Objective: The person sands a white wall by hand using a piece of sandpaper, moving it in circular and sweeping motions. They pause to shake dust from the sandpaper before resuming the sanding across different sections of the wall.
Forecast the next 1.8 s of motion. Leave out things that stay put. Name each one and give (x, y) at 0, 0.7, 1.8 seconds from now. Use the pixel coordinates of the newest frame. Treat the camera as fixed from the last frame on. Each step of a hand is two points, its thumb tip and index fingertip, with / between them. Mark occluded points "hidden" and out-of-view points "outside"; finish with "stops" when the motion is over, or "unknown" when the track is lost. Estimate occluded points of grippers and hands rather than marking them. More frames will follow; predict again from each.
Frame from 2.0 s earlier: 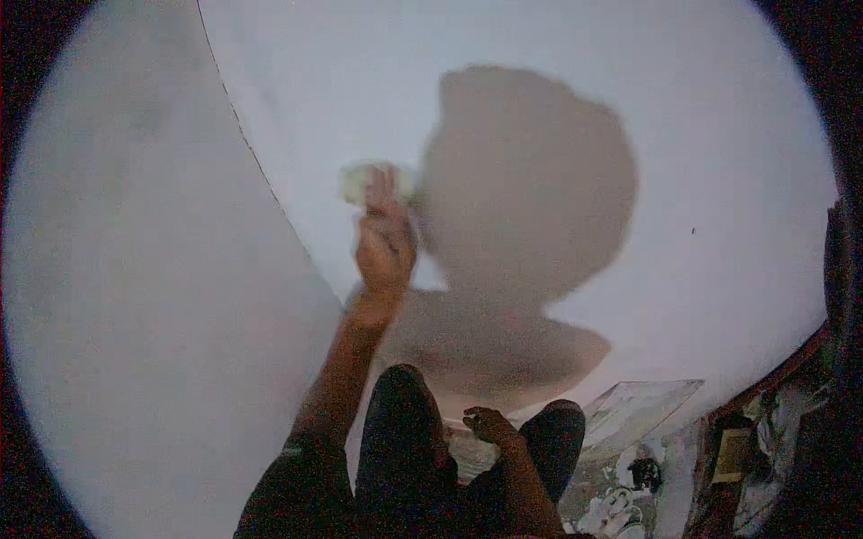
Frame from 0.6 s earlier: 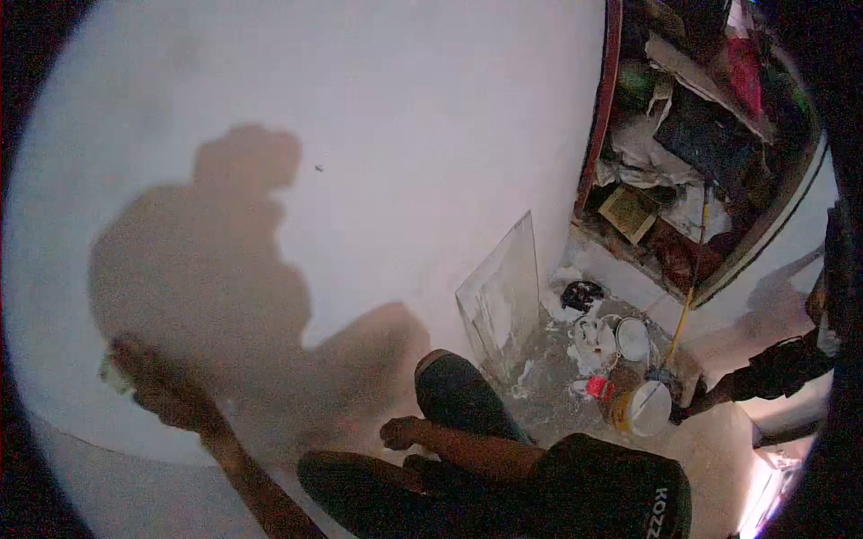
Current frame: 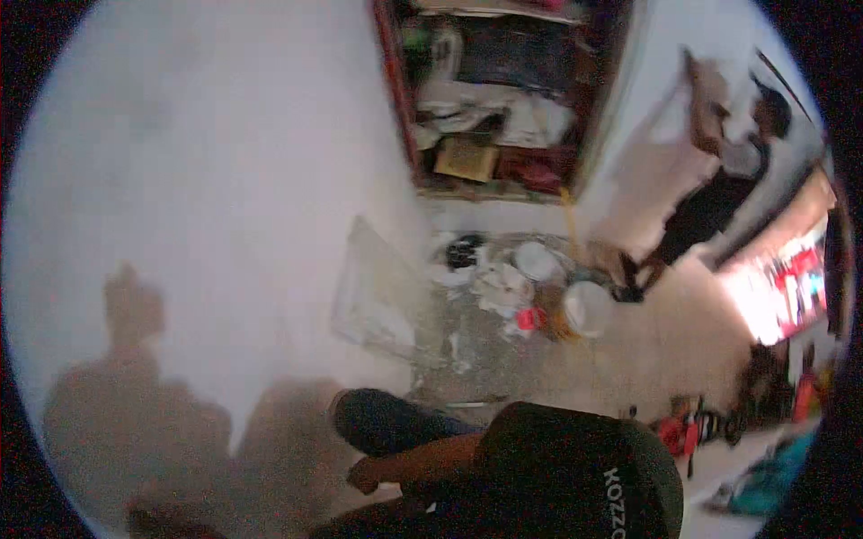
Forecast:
left hand: (143, 507)/(122, 514) outside (336, 477)/(325, 473)
right hand: (362, 486)/(363, 480) (370, 486)/(364, 479) (346, 460)/(339, 456)

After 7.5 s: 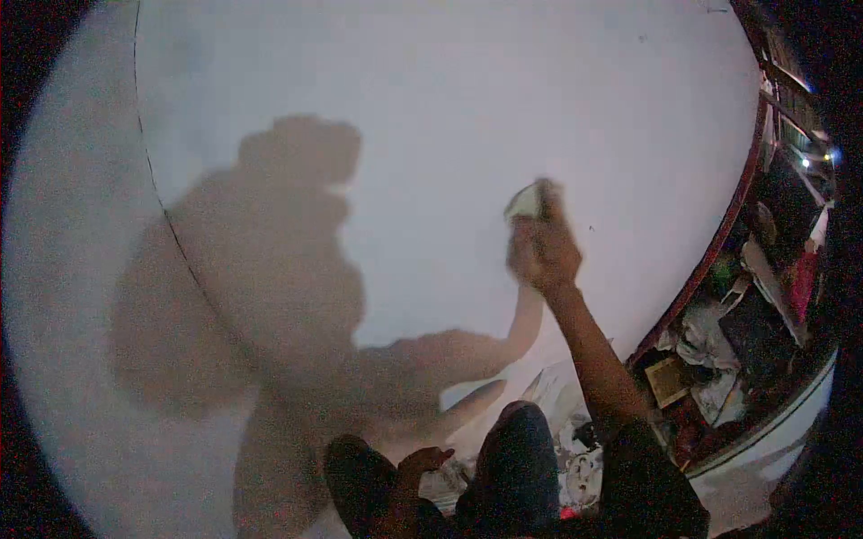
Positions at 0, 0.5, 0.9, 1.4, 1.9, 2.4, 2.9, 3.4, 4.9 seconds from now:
folded piece of pale sandpaper: (529, 203) (538, 223) (495, 241) (558, 211) (558, 207) (557, 204) (521, 219) (518, 226) (537, 209)
right hand: (511, 220)/(521, 196) (538, 243)/(542, 222) (512, 249)/(507, 223) (540, 233)/(552, 213) (546, 240)/(557, 215) (572, 205)/(579, 201) (538, 217)/(545, 211) (520, 227)/(528, 214) (539, 206)/(545, 195)

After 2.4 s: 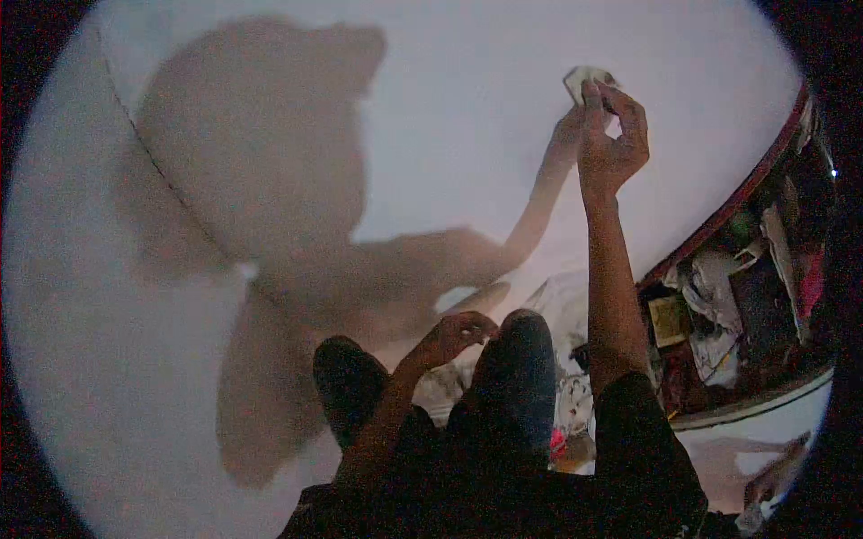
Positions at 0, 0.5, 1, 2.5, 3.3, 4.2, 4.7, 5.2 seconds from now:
folded piece of pale sandpaper: (589, 86) (544, 99) (540, 102) (565, 85) (562, 47) (627, 65) (576, 77) (547, 110)
left hand: (485, 339)/(489, 334) (466, 359)/(458, 353) (462, 365)/(449, 363) (459, 365)/(448, 362) (462, 368)/(448, 369) (462, 375)/(452, 370) (462, 369)/(453, 363) (463, 368)/(454, 362)
right hand: (607, 91)/(616, 89) (565, 100)/(573, 93) (543, 103)/(553, 89) (568, 82)/(577, 71) (558, 64)/(568, 55) (621, 72)/(628, 62) (571, 88)/(579, 74) (555, 122)/(558, 111)

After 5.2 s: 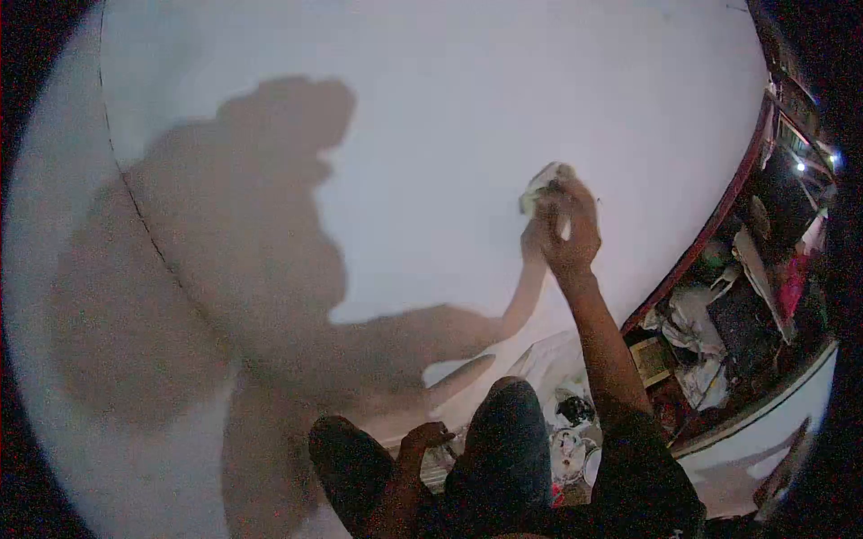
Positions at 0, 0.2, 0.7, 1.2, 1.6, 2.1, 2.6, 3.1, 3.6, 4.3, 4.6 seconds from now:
folded piece of pale sandpaper: (545, 187) (610, 149) (600, 139) (584, 154) (555, 182) (553, 167) (519, 189) (486, 195) (490, 196) (510, 203) (551, 142)
right hand: (552, 198)/(556, 188) (610, 151)/(617, 147) (604, 142)/(610, 138) (583, 156)/(588, 148) (571, 191)/(572, 175) (569, 174)/(578, 162) (535, 192)/(537, 187) (499, 205)/(504, 192) (502, 216)/(500, 198) (526, 219)/(519, 199) (558, 155)/(561, 149)

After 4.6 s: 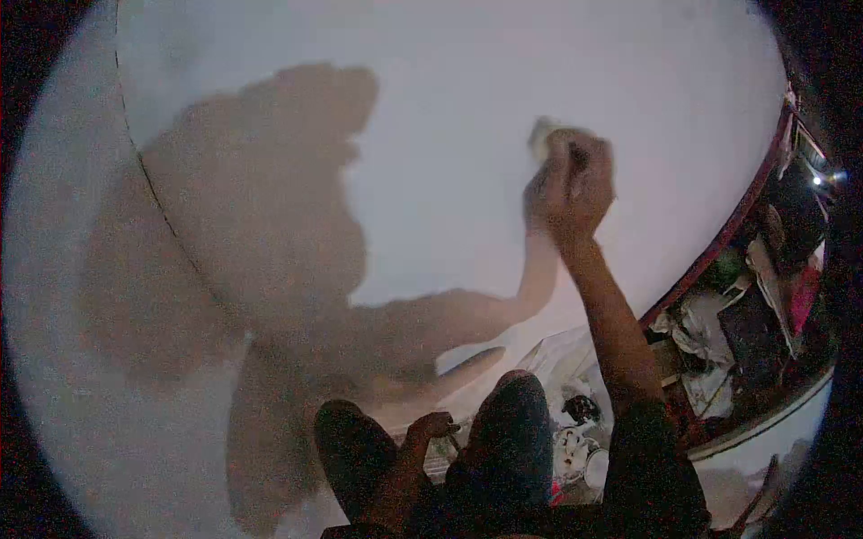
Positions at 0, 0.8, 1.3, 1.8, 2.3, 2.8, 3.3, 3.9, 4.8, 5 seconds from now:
folded piece of pale sandpaper: (547, 139) (579, 141) (595, 141) (607, 136) (576, 165) (575, 175) (589, 168) (525, 192) (620, 114) (498, 199)
right hand: (555, 152)/(557, 146) (577, 155)/(578, 146) (596, 147)/(599, 142) (610, 143)/(613, 142) (570, 173)/(574, 169) (571, 189)/(575, 184) (588, 177)/(590, 173) (543, 193)/(544, 183) (615, 123)/(623, 115) (527, 191)/(523, 177)

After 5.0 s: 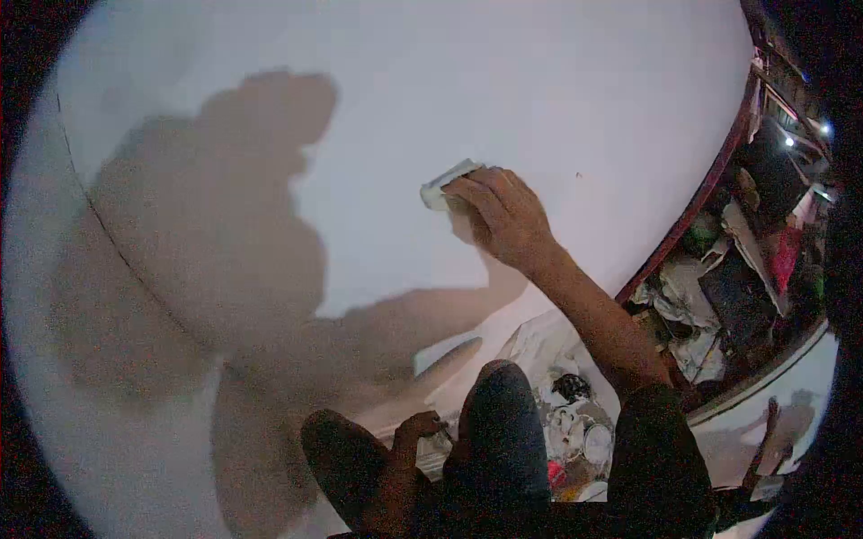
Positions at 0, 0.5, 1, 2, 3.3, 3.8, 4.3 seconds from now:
folded piece of pale sandpaper: (452, 185) (423, 206) (403, 226) (392, 213) (543, 105) (491, 60) (421, 362)
left hand: (444, 422)/(433, 421) (446, 425)/(434, 428) (445, 421)/(436, 426) (441, 430)/(425, 437) (433, 442)/(427, 440) (443, 436)/(430, 443) (414, 422)/(403, 412)
right hand: (484, 173)/(477, 158) (453, 198)/(448, 184) (434, 222)/(425, 199) (419, 210)/(406, 195) (531, 127)/(540, 107) (484, 96)/(490, 71) (414, 368)/(408, 355)

